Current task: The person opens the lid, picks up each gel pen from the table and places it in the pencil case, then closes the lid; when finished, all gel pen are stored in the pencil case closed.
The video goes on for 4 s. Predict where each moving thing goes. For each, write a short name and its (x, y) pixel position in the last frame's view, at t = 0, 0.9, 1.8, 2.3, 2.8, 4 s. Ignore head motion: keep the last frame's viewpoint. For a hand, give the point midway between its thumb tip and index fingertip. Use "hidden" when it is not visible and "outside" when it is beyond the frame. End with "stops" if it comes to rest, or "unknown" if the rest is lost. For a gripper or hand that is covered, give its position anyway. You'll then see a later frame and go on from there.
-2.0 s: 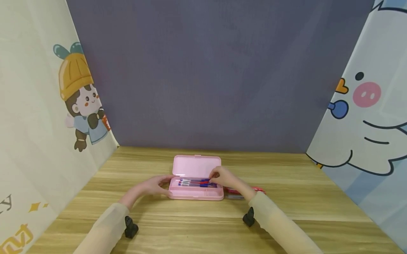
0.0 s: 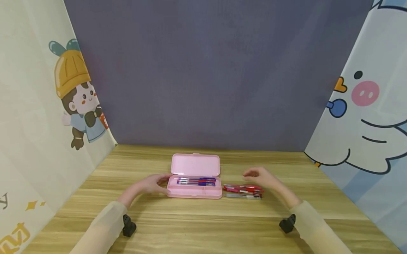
slim red gel pen: (240, 186) (241, 185) (243, 180) (237, 174) (225, 172) (198, 177)
right hand: (247, 178) (253, 187) (253, 183) (247, 177) (237, 175) (212, 178)

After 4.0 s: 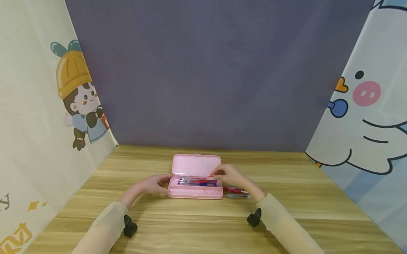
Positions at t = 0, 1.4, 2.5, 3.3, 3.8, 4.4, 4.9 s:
right hand: (213, 178) (211, 186) (213, 182) (228, 177) (240, 178) (251, 182) (255, 187)

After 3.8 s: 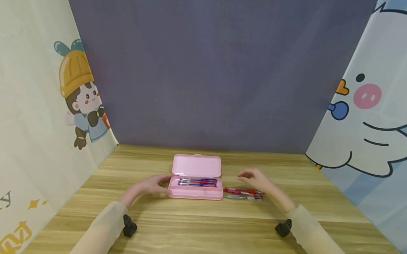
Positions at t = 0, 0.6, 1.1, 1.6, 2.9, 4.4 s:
clear gel pen with bright red cap: (244, 190) (244, 190) (244, 190) (244, 189) (241, 180) (209, 173)
right hand: (240, 179) (252, 183) (256, 188) (258, 192) (256, 183) (223, 175)

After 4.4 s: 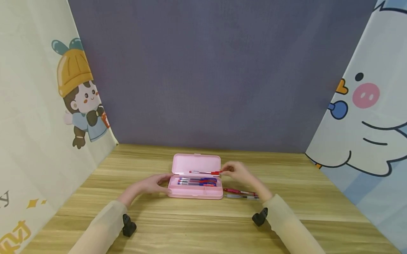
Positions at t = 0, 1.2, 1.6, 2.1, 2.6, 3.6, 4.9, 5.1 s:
clear gel pen with bright red cap: (209, 173) (196, 178) stops
right hand: (223, 174) (209, 180) (209, 180) (210, 180) (211, 179) (232, 172) (247, 188) (250, 191)

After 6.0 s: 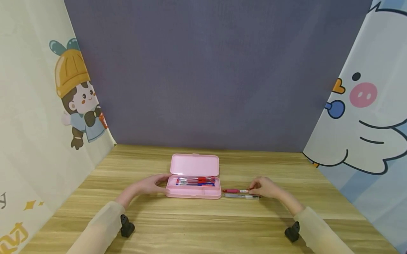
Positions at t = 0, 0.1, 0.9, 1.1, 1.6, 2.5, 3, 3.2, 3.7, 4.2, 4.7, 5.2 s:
gel pen with dark pink grip: (241, 191) (241, 191) (240, 185) (238, 183) (227, 175) (209, 174) (200, 174) (196, 175) (194, 179) stops
right hand: (251, 193) (252, 193) (253, 186) (251, 184) (241, 178) (220, 174) (211, 174) (208, 175) (204, 178) stops

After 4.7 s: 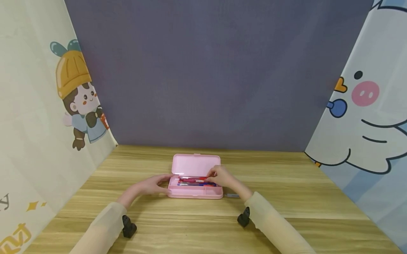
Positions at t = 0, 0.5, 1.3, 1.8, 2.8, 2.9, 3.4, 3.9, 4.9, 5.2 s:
gel pen with gray grip: (237, 196) (237, 196) (237, 196) (237, 196) (237, 196) (237, 196) (241, 194) (242, 193) (230, 179) (225, 176)
right hand: (208, 181) (208, 180) (224, 176) (239, 177) (255, 196) (256, 199) (255, 199) (257, 197) (245, 181) (239, 177)

